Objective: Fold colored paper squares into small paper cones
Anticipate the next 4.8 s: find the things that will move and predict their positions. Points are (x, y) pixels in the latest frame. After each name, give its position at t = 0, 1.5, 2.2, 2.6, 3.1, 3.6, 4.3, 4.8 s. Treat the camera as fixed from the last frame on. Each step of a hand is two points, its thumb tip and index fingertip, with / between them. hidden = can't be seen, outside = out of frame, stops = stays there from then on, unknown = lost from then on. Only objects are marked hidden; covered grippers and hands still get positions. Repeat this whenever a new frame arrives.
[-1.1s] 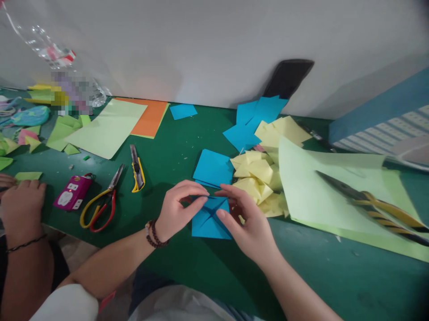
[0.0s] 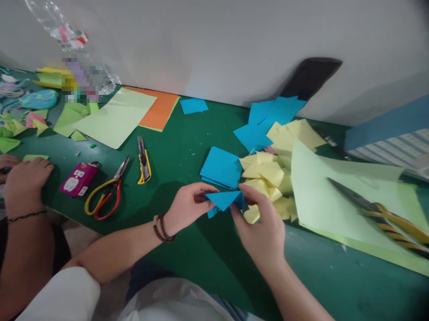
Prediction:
blue folded paper piece: (224, 201) (225, 206) (224, 213) (222, 208) (227, 209) (227, 208) (230, 212) (225, 211)
left hand: (219, 202)/(219, 193) (220, 192)/(218, 183) (219, 198)/(217, 192) (217, 194)/(214, 187) (220, 197)/(221, 184) (214, 201)/(227, 184) (218, 213)/(227, 179) (210, 203)/(221, 179)
right hand: (235, 201)/(237, 185) (242, 206)/(233, 199) (234, 208)/(230, 206) (243, 207)/(235, 206) (248, 207)/(237, 203) (232, 206)/(228, 201) (236, 207)/(229, 198) (233, 206)/(236, 200)

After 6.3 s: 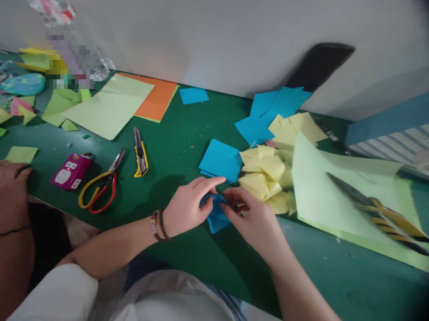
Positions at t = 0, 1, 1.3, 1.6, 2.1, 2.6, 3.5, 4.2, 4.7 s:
left hand: (210, 196)/(225, 180) (218, 199)/(219, 189) (217, 195)/(216, 194) (219, 193)/(214, 198) (218, 200)/(213, 199) (221, 206)/(211, 206) (213, 208)/(222, 199) (218, 202)/(222, 190) (212, 197)/(218, 190)

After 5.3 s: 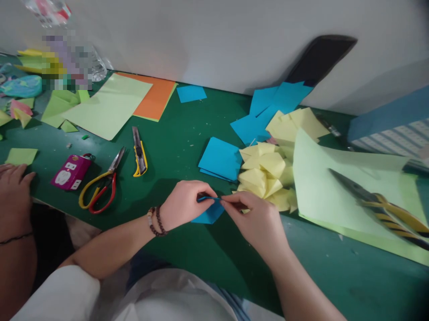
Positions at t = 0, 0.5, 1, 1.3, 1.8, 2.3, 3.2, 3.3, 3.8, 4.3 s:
blue folded paper piece: (211, 210) (210, 208) (211, 210) (220, 197) (219, 206) (219, 203) (217, 203) (217, 203) (220, 200) (211, 196)
left hand: (212, 199)/(216, 200) (207, 198)/(218, 199) (209, 200)/(217, 193) (219, 196)/(221, 179) (214, 199)/(219, 197) (214, 196)/(219, 196) (215, 195)/(219, 195) (215, 194)/(220, 196) (218, 203)/(224, 192) (213, 193)/(216, 193)
right hand: (223, 200)/(222, 201) (224, 202)/(223, 203) (221, 203)/(218, 200) (228, 193)/(232, 195) (224, 197)/(225, 196) (228, 195)/(226, 188) (222, 197)/(224, 192) (223, 197)/(223, 198) (224, 197)/(225, 197) (217, 203)/(213, 194)

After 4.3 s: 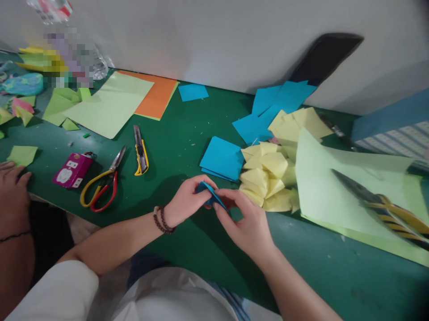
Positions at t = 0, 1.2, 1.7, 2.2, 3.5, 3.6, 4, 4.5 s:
blue folded paper piece: (212, 195) (217, 194) (220, 196) (219, 202) (229, 189) (230, 193) (229, 204) (233, 205)
left hand: (215, 192)/(217, 192) (217, 192)/(227, 185) (225, 197)/(229, 183) (220, 191)/(226, 192) (225, 194)/(220, 205) (226, 195)/(218, 203) (217, 188)/(219, 193) (226, 202)/(226, 202)
right hand: (218, 202)/(215, 193) (229, 197)/(225, 191) (233, 194)/(228, 194) (229, 194)/(225, 195) (241, 191)/(239, 186) (241, 195)/(241, 188) (243, 200)/(241, 198) (245, 190)/(244, 179)

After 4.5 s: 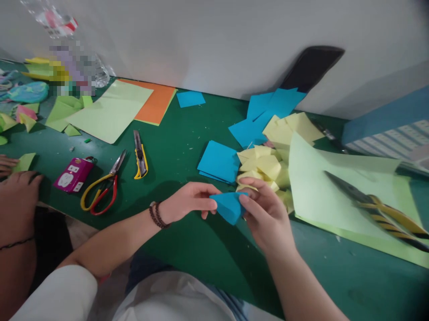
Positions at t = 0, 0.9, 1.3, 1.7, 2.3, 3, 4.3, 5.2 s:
blue folded paper piece: (229, 206) (224, 204) (223, 204) (219, 196) (225, 194) (218, 193) (277, 180) (281, 175)
left hand: (222, 203)/(223, 204) (216, 185)/(218, 200) (219, 191)/(214, 201) (218, 189)/(204, 195) (224, 200)/(216, 201) (218, 191)/(214, 198) (212, 178)/(213, 181) (224, 177)/(227, 160)
right hand: (240, 192)/(239, 182) (231, 194)/(230, 203) (231, 194)/(232, 206) (233, 193)/(230, 180) (225, 199)/(225, 185) (224, 200)/(222, 186) (274, 184)/(279, 172) (285, 174)/(286, 165)

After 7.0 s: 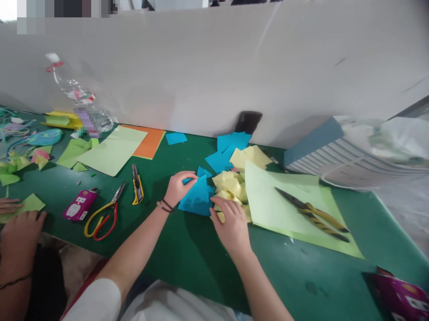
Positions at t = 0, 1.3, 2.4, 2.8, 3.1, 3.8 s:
blue paper square: (196, 193) (198, 238) (199, 238) (200, 238) (200, 238) (204, 240)
left hand: (196, 179)/(198, 179) (188, 240)/(193, 230) (184, 239)/(195, 230) (189, 241)/(197, 228) (192, 242)/(197, 228) (191, 244)/(196, 228)
right hand: (213, 207)/(211, 199) (209, 244)/(203, 236) (212, 244)/(204, 229) (212, 244)/(204, 230) (210, 242)/(203, 233) (197, 280)/(192, 268)

